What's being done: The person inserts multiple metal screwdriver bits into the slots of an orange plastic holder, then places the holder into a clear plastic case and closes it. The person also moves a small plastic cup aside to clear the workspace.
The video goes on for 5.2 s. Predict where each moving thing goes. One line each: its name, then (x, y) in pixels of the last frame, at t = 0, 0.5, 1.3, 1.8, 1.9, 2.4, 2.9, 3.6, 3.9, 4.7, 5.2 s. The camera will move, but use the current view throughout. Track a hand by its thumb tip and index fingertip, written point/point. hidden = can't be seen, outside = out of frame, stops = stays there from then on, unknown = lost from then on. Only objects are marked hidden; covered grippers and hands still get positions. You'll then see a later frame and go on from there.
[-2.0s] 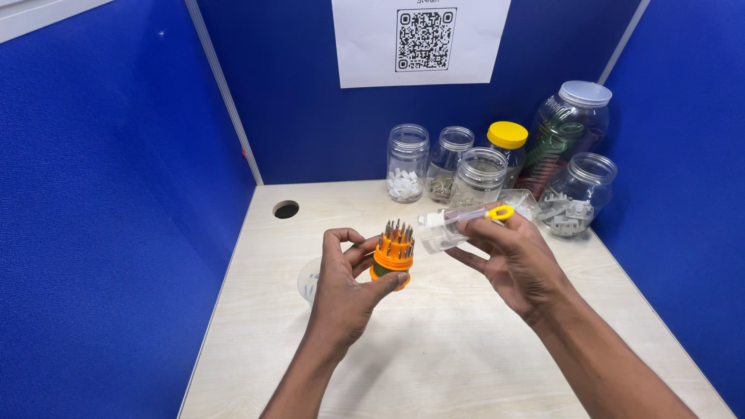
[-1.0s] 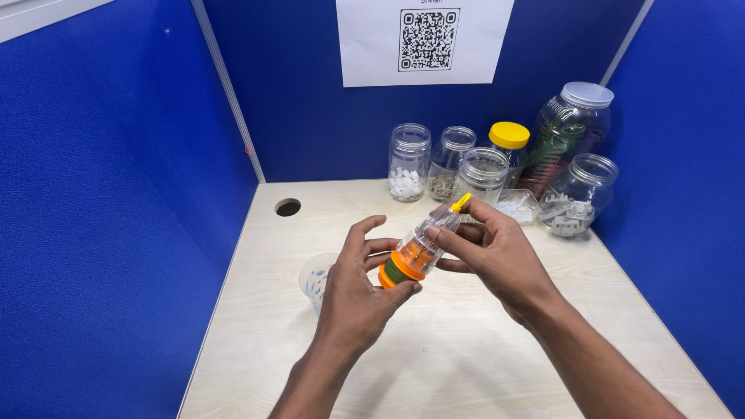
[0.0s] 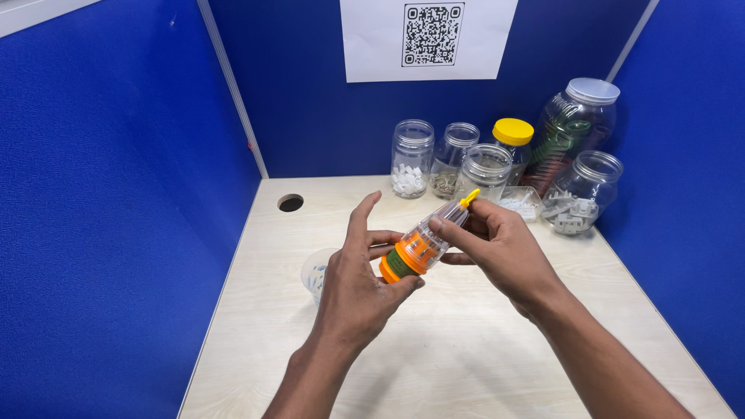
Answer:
orange screwdriver bit holder: (405, 258) (408, 258) (400, 262) (374, 266) (371, 267) (350, 267) (351, 262) (361, 266) (372, 265) stops
clear plastic cover with yellow loop: (438, 230) (440, 230) (427, 232) (401, 232) (396, 231) (370, 229) (366, 226) (371, 228) (383, 224) (383, 223) (392, 224)
left hand: (420, 288)/(379, 194) (423, 288)/(378, 187) (416, 290)/(359, 200) (394, 290)/(334, 210) (389, 291)/(325, 212) (373, 289)/(293, 211) (375, 285)/(289, 212) (381, 282)/(303, 210) (388, 279)/(310, 211) (392, 279)/(305, 203) (391, 283)/(309, 194)
right hand: (438, 226)/(438, 227) (443, 225)/(444, 210) (423, 233)/(425, 227) (388, 239)/(396, 239) (384, 242)/(384, 241) (365, 244)/(359, 226) (368, 244)/(357, 221) (369, 241)/(372, 223) (386, 240)/(371, 213) (384, 240)/(387, 211) (387, 247)/(386, 232)

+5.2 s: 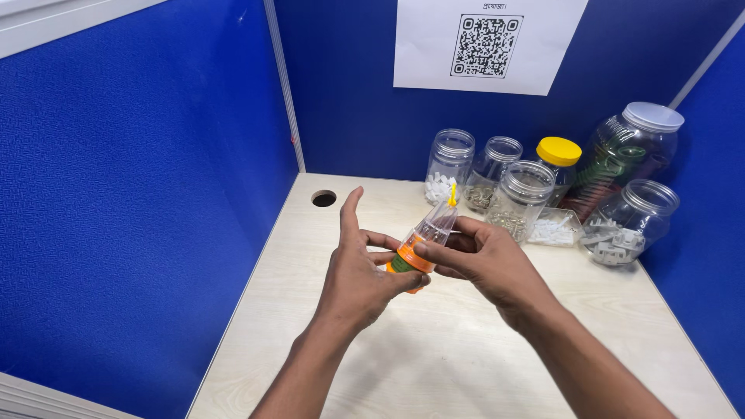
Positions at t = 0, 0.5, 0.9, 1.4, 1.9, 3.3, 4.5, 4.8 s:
orange screwdriver bit holder: (410, 260) (411, 263) (411, 263) (415, 256) (423, 256) (485, 248) (537, 230) (530, 228)
clear plastic cover with yellow loop: (432, 228) (434, 231) (435, 231) (441, 230) (447, 230) (517, 226) (568, 213) (558, 211)
small translucent plastic cup: (352, 275) (352, 275) (352, 275) (352, 275) (352, 275) (402, 259) (491, 191) (492, 191)
left hand: (425, 285)/(356, 191) (427, 282)/(364, 191) (428, 284)/(365, 194) (427, 286)/(364, 180) (428, 289)/(369, 182) (409, 286)/(374, 243) (489, 220)/(459, 184) (472, 228)/(456, 187)
right hand: (426, 249)/(424, 235) (432, 245)/(428, 228) (426, 246)/(430, 241) (426, 249)/(424, 243) (428, 255)/(426, 249) (480, 261)/(469, 262) (528, 272)/(526, 275) (525, 269)/(527, 267)

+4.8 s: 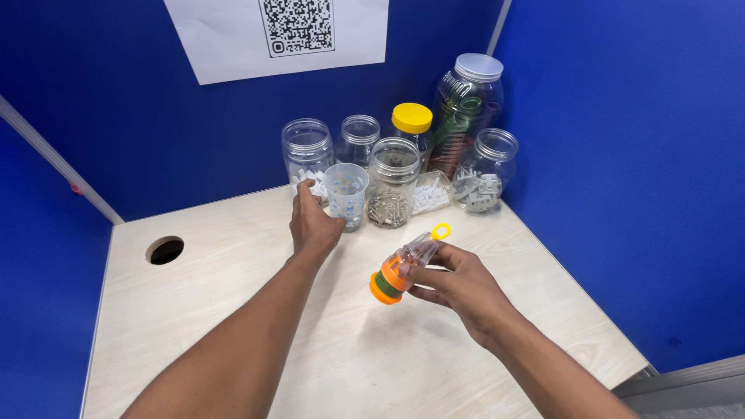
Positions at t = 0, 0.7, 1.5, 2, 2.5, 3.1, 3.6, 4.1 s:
orange screwdriver bit holder: (392, 279) (292, 249) (305, 214) (305, 222) stops
clear plastic cover with yellow loop: (417, 253) (290, 231) (304, 197) (304, 203) stops
left hand: (343, 223)/(312, 184) (321, 252)/(302, 231) (320, 225)/(302, 204) (319, 229)/(298, 209) (312, 242)/(271, 221) (303, 248)/(255, 231) (309, 254)/(259, 227) (230, 250)/(202, 193)
right hand: (404, 268)/(405, 258) (333, 259)/(340, 221) (348, 282)/(356, 250) (346, 283)/(351, 253) (359, 279)/(363, 247) (362, 298)/(363, 265) (402, 280)/(392, 240) (520, 281)/(485, 226)

